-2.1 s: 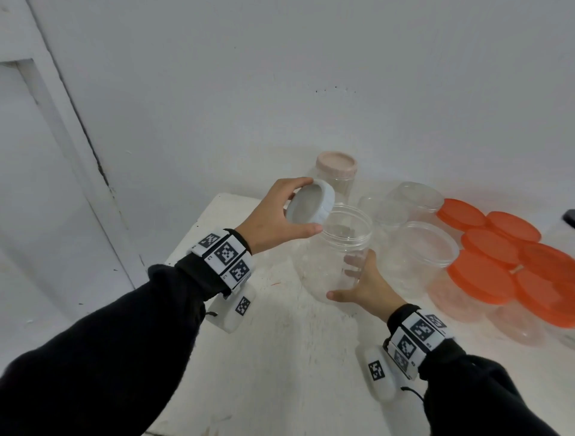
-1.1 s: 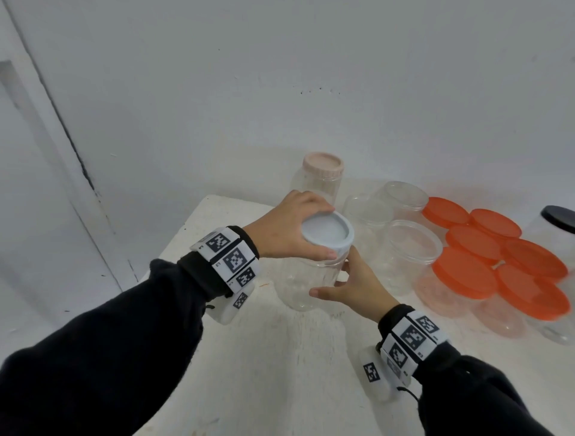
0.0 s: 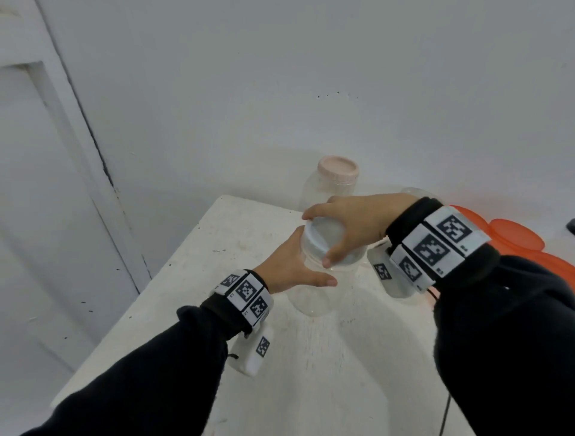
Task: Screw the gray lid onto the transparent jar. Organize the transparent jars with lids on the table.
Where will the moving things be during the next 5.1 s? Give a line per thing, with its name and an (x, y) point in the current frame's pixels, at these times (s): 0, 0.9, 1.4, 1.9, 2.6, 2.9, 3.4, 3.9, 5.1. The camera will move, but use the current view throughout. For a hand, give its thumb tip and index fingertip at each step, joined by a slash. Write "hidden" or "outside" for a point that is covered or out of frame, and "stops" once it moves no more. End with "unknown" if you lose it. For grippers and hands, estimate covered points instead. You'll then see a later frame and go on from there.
gray lid: (329, 240) (326, 239) (327, 239) (326, 240) (329, 233) (278, 201) (241, 171) (232, 154) (241, 155)
transparent jar for the gray lid: (320, 282) (319, 282) (319, 283) (318, 283) (315, 272) (276, 240) (244, 210) (238, 193) (245, 197)
transparent jar with pink lid: (331, 184) (331, 184) (331, 184) (331, 184) (331, 184) (331, 184) (331, 188) (331, 189) (279, 186)
left hand: (341, 280)/(321, 222) (336, 281)/(324, 225) (339, 279)/(323, 225) (342, 279)/(321, 227) (342, 271)/(312, 222) (295, 230)/(259, 194) (252, 194)/(227, 167) (237, 176)/(222, 154) (245, 175)/(226, 145)
right hand: (318, 265)/(301, 213) (332, 270)/(300, 223) (304, 255)/(304, 216) (308, 256)/(302, 217) (321, 237)/(327, 203) (336, 205)/(362, 181) (311, 184)/(360, 176) (312, 188)/(352, 188) (267, 194)/(299, 177)

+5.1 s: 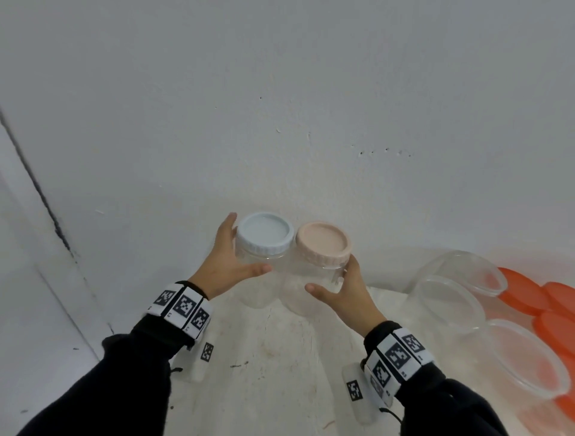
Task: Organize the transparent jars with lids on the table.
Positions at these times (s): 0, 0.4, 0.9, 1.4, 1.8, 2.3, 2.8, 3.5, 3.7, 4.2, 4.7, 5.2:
transparent jar with pink lid: (314, 268) (318, 270) (321, 272) (317, 271) (316, 270) (318, 276) (321, 276) (333, 279) (333, 278) (339, 274) stops
small clear jar with clear lid: (440, 312) (440, 312) (436, 309) (365, 285) (363, 283) (365, 291) stops
small clear jar with clear lid: (512, 367) (512, 367) (512, 367) (512, 367) (512, 367) (512, 367) (471, 357) (417, 299) stops
tall clear jar with clear lid: (465, 278) (465, 278) (465, 278) (465, 278) (465, 278) (465, 278) (465, 278) (465, 278) (465, 278) (473, 290) (463, 294) (497, 361)
left hand: (278, 266)/(239, 212) (323, 264)/(317, 229) (331, 267)/(324, 237) (327, 266)/(323, 237) (327, 265)/(323, 236) (328, 266)/(324, 237) (324, 269)/(322, 240) (335, 275)/(322, 241) (335, 272)/(323, 239) (343, 274)/(319, 235) (291, 269)/(276, 227) (293, 267)/(277, 233)
right hand: (305, 285)/(337, 251) (385, 308)/(402, 276) (416, 318)/(422, 274) (357, 298)/(361, 258) (353, 295)/(359, 255) (444, 346)/(458, 309) (472, 376)/(466, 322) (419, 307)/(418, 268) (416, 304)/(416, 266) (451, 304)/(451, 251) (472, 292)/(461, 267) (500, 361)/(478, 320)

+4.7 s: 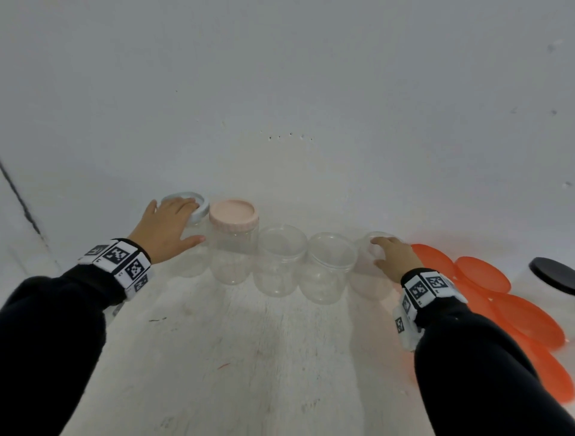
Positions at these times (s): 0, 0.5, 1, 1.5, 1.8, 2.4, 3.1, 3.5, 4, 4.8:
small clear jar with clear lid: (327, 267) (327, 267) (327, 267) (327, 267) (327, 267) (327, 267) (327, 267) (327, 267) (338, 260) (335, 259)
tall clear jar with clear lid: (376, 265) (371, 311) (362, 337) (365, 335) (391, 303) (334, 219) (320, 219) (314, 219) stops
jar with orange lid: (441, 350) (441, 350) (441, 350) (448, 365) (431, 347) (415, 311) (407, 297) (405, 293) (400, 288) (411, 297)
jar with orange lid: (474, 301) (474, 301) (474, 301) (474, 301) (474, 301) (474, 301) (474, 301) (474, 301) (474, 301) (462, 308)
left hand: (204, 236)/(195, 202) (202, 234)/(193, 205) (346, 337)/(336, 283) (382, 354)/(369, 286) (412, 319)/(373, 244) (347, 223)/(324, 180) (330, 221)/(316, 182) (383, 285)/(372, 257) (364, 291)/(348, 263) (350, 293)/(346, 261)
right hand: (377, 260)/(372, 240) (372, 310)/(361, 278) (407, 346)/(405, 308) (432, 377)/(423, 325) (415, 355)/(406, 307) (397, 320)/(387, 281) (382, 303)/(376, 265) (378, 299)/(378, 268) (372, 293)/(373, 262) (437, 308)/(451, 284)

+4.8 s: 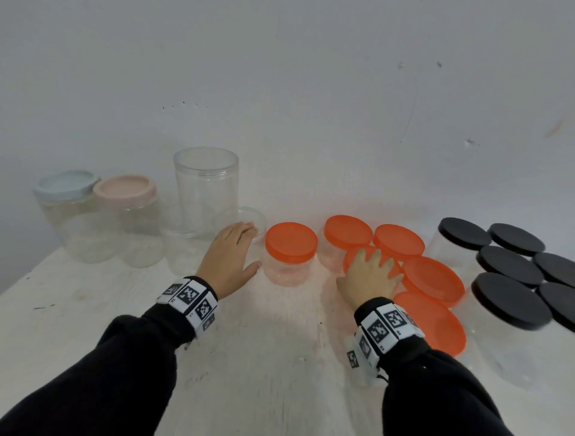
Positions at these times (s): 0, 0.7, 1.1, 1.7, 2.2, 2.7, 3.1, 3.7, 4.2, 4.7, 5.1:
small clear jar with clear lid: (241, 232) (243, 246) (243, 246) hidden hidden hidden hidden hidden hidden hidden hidden
jar with orange lid: (368, 272) (306, 315) (307, 315) (317, 222) (302, 222) (302, 220) stops
jar with orange lid: (432, 325) (432, 325) (399, 334) (362, 337) (332, 337) (303, 343) (303, 343) (303, 343) (304, 341) (359, 241) (350, 223)
jar with orange lid: (345, 238) (345, 238) (345, 238) (345, 238) (345, 238) (345, 238) (342, 238) (337, 251) (349, 262) stops
left hand: (257, 265)/(253, 233) (309, 283)/(307, 252) (317, 360)/(307, 281) (328, 248)/(311, 182) (316, 234)/(309, 190) (310, 228)/(309, 196) (314, 228)/(310, 202) stops
right hand: (345, 274)/(362, 250) (343, 313)/(351, 276) (373, 350)/(387, 292) (350, 364)/(343, 296) (338, 361)/(337, 303) (322, 319)/(316, 287) (336, 245)/(341, 223) (330, 257)/(332, 236) (303, 360)/(290, 291) (348, 264)/(362, 210) (338, 229)/(357, 198)

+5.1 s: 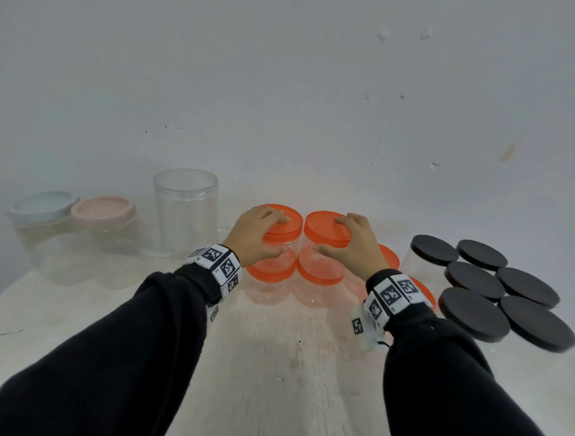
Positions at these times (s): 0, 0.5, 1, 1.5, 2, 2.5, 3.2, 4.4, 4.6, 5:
jar with orange lid: (387, 258) (387, 258) (387, 258) (371, 265) (369, 267) (366, 276) (368, 284) stops
jar with orange lid: (423, 293) (423, 293) (423, 293) (423, 293) (423, 293) (423, 293) (405, 324) (381, 253) (382, 252) (381, 247)
right hand: (314, 247)/(333, 217) (315, 251)/(335, 214) (339, 269)/(366, 228) (364, 282)/(368, 254) (367, 273)/(369, 256) (367, 280)/(364, 267) (360, 310)/(387, 285) (361, 258)/(377, 239) (364, 262)/(402, 232) (366, 273)/(407, 264)

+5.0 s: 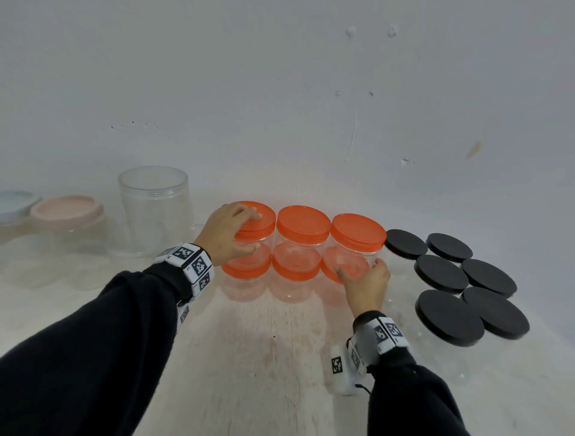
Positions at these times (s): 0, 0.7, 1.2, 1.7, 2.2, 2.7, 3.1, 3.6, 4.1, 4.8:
tall jar with black lid: (438, 333) (438, 333) (438, 333) (434, 337) (318, 295) (318, 294) (316, 294) (318, 292) (317, 292) (322, 293)
tall jar with black lid: (486, 327) (486, 327) (481, 336) (491, 352) (440, 400) (434, 396) stops
tall jar with black lid: (439, 276) (439, 276) (439, 276) (439, 276) (439, 276) (437, 295) (426, 294) (372, 311) stops
left hand: (261, 244)/(260, 215) (259, 246)/(259, 216) (375, 289)/(359, 258) (456, 335)/(428, 287) (336, 285)/(324, 261) (337, 283)/(325, 257) (337, 282)/(317, 254) (345, 283)/(313, 252) (341, 281)/(316, 251) (341, 281)/(332, 254)
right hand: (339, 267)/(378, 258) (349, 314)/(352, 296) (493, 342)/(503, 304) (502, 364)/(506, 325) (480, 427)/(454, 369) (443, 287)/(434, 254) (432, 291)/(427, 264) (381, 317)/(368, 283) (392, 254)/(398, 231) (392, 258)/(395, 233)

